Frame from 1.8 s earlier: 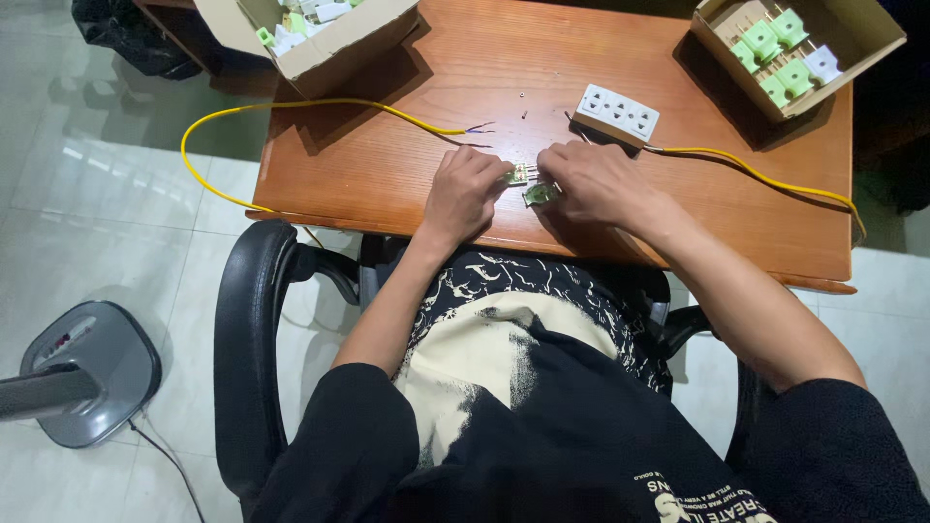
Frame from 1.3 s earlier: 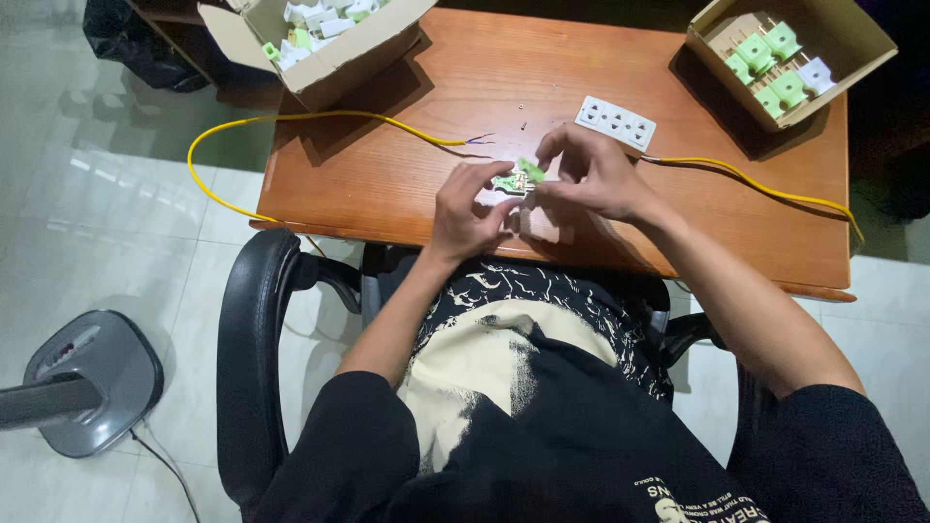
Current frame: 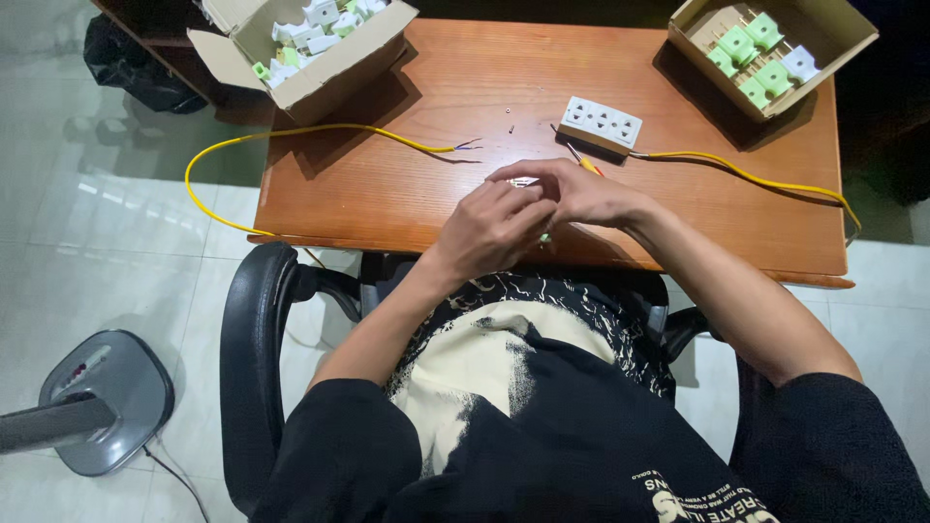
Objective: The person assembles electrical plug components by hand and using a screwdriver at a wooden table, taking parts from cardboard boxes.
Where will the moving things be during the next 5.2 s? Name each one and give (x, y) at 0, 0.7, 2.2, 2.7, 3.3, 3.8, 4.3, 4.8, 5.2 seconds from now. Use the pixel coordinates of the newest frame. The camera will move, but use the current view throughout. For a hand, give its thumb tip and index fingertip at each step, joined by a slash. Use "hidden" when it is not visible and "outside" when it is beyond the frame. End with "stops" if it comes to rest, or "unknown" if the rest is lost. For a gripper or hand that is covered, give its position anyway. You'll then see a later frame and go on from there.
green two-pin plug: (523, 185) (518, 187) (513, 184) (510, 191) (486, 164) (484, 166) (488, 164) (493, 169) (502, 168)
left hand: (551, 225)/(554, 204) (529, 196)/(508, 174) (502, 200)/(505, 183) (503, 208)/(504, 184) (488, 172)/(480, 157) (497, 181)/(488, 168) (495, 179)/(487, 168) (499, 185)/(492, 168) (504, 188)/(498, 169)
right hand: (528, 236)/(488, 181) (530, 188)/(515, 168) (537, 180)/(527, 160) (512, 201)/(524, 188) (517, 133)/(514, 130) (515, 132)/(520, 139) (488, 170)/(490, 173) (495, 172)/(497, 145) (505, 174)/(502, 151)

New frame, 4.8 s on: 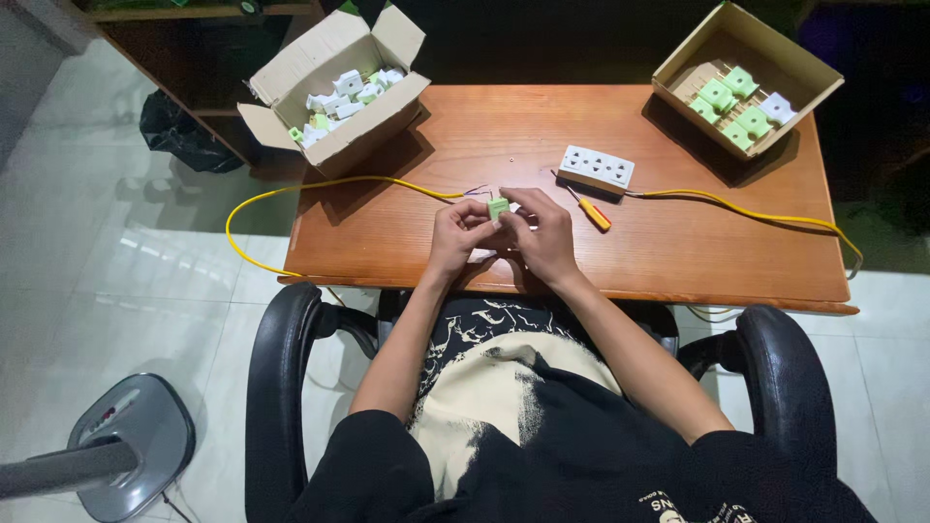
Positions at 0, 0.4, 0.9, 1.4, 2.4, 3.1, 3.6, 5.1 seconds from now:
green two-pin plug: (498, 209) (506, 208) (556, 202) (550, 203) (539, 208) (526, 217) stops
left hand: (505, 224)/(498, 209) (510, 227)/(504, 210) (515, 164)/(511, 165) (527, 182)/(525, 185) (536, 216)/(530, 200) (528, 228)/(529, 212) (530, 229)/(529, 212) (522, 228)/(525, 209)
right hand: (500, 212)/(500, 188) (509, 213)/(506, 193) (554, 204)/(552, 196) (550, 207)/(551, 193) (541, 214)/(547, 196) (526, 227)/(532, 207) (525, 226)/(533, 204) (527, 227)/(532, 218)

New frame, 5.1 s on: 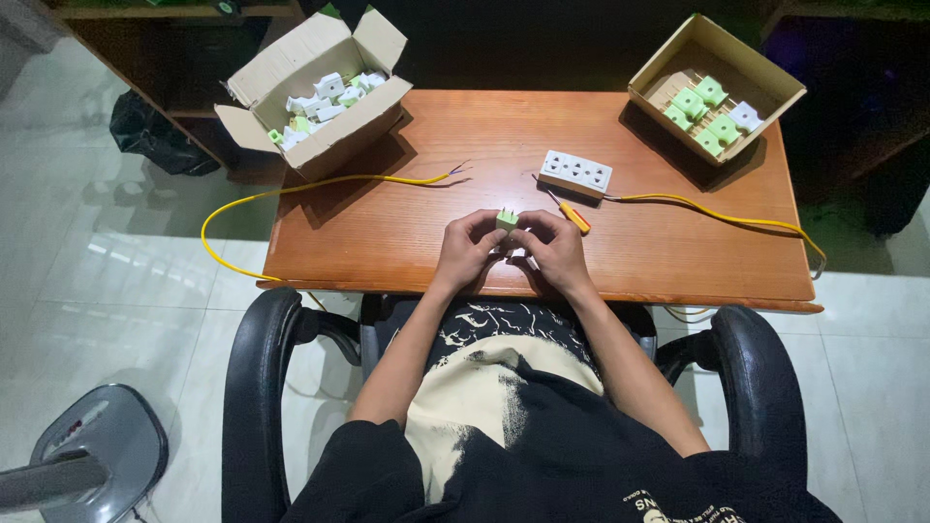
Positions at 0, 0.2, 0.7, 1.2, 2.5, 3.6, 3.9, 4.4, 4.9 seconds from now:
green two-pin plug: (507, 219) (506, 222) (505, 223) (495, 213) (492, 191) stops
yellow and red screwdriver: (564, 208) (564, 208) (564, 208) hidden (544, 215) stops
left hand: (504, 231)/(507, 212) (505, 233)/(507, 215) (504, 231)/(509, 219) (506, 225)/(493, 216) (502, 206)/(488, 194) stops
right hand: (509, 230)/(514, 221) (507, 233)/(512, 223) (509, 234)/(517, 222) (542, 223)/(545, 210) (536, 229)/(535, 213) (531, 222)/(554, 216) (537, 218)/(559, 214) (542, 216)/(560, 203) (551, 211)/(557, 209)

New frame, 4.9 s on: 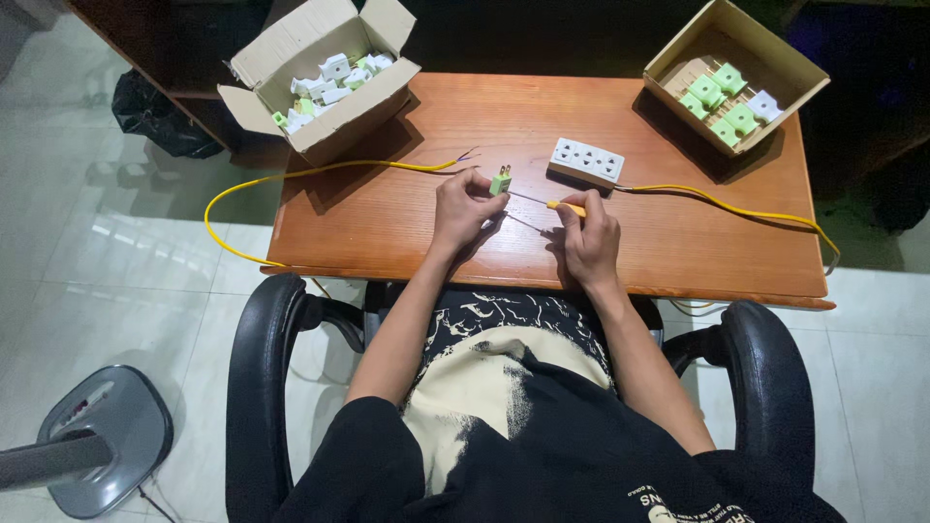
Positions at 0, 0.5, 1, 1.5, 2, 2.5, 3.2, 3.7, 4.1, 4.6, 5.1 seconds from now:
right hand: (560, 202)/(566, 200) (555, 204)/(569, 208) (552, 206)/(567, 208) (555, 202)/(558, 199) (544, 213)/(555, 205) (546, 210)/(564, 201) (542, 211)/(565, 206) (542, 213)/(562, 209) (545, 211)/(562, 207) (539, 213)/(560, 208) (538, 212)/(554, 221)

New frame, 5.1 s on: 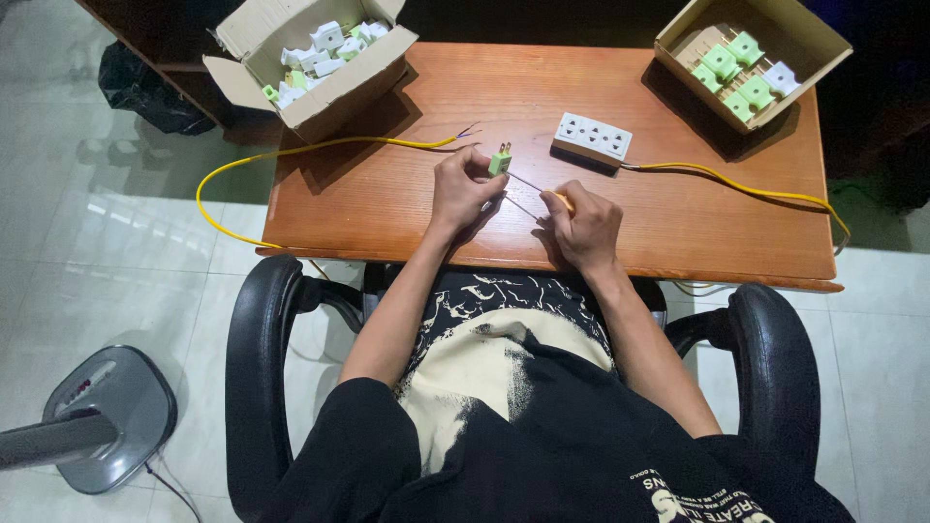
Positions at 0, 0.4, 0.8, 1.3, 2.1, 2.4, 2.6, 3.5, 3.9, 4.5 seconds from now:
green two-pin plug: (500, 161) (499, 163) (501, 163) (493, 151) (489, 149) (489, 151) (511, 127) hidden hidden hidden
yellow and red screwdriver: (548, 193) (550, 189) (547, 192) (557, 184) (514, 112) stops
left hand: (506, 178)/(493, 165) (505, 182)/(493, 166) (506, 181)/(495, 165) (500, 168)/(488, 153) (502, 164)/(491, 147) (504, 169)/(492, 150) (509, 178)/(495, 149) (504, 169)/(496, 145) (392, 79)/(386, 57) (265, 62)/(275, 58)
right hand: (542, 192)/(558, 201) (545, 196)/(554, 186) (541, 196)/(557, 197) (560, 180)/(562, 187) (515, 121)/(527, 114) (496, 154)/(490, 142) (505, 141)/(504, 128) (760, 81)/(759, 75) (606, 139)/(601, 118) (534, 144)/(535, 144)

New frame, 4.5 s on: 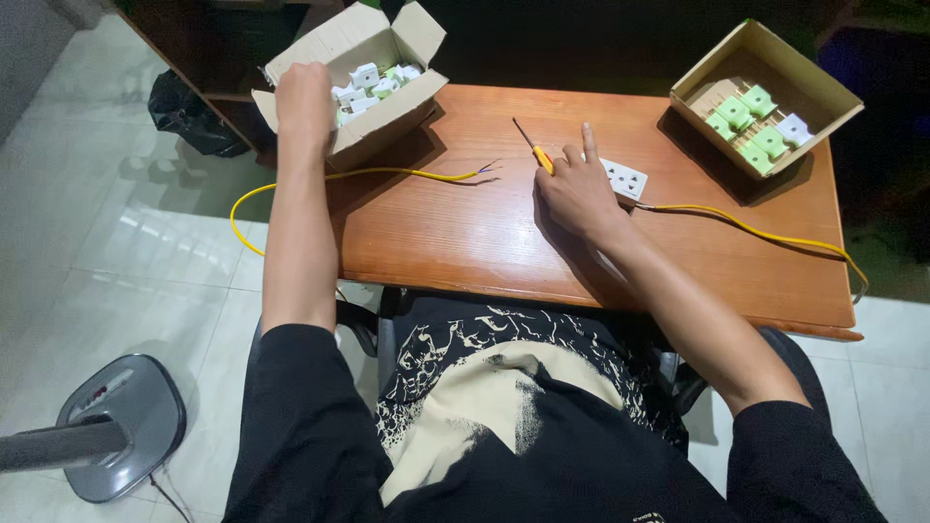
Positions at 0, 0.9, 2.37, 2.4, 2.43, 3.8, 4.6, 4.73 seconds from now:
yellow and red screwdriver: (536, 150) (552, 228) (560, 216) (559, 215) (559, 214) (561, 220) (565, 238) (565, 238)
white two-pin plug: hidden (475, 196) (515, 208) (515, 208) (514, 208) (518, 205) (526, 225) (523, 222)
left hand: (306, 96)/(315, 93) (463, 173)/(478, 175) (513, 204)/(518, 186) (509, 200)/(517, 184) (511, 202)/(518, 184) (520, 208)/(523, 190) (528, 227)/(534, 216) (527, 222)/(534, 213)
right hand: (552, 180)/(553, 180) (562, 239)/(558, 227) (576, 208)/(580, 201) (575, 208)/(579, 200) (574, 208)/(578, 200) (564, 223)/(573, 231) (573, 235)/(586, 245) (568, 238)/(575, 243)

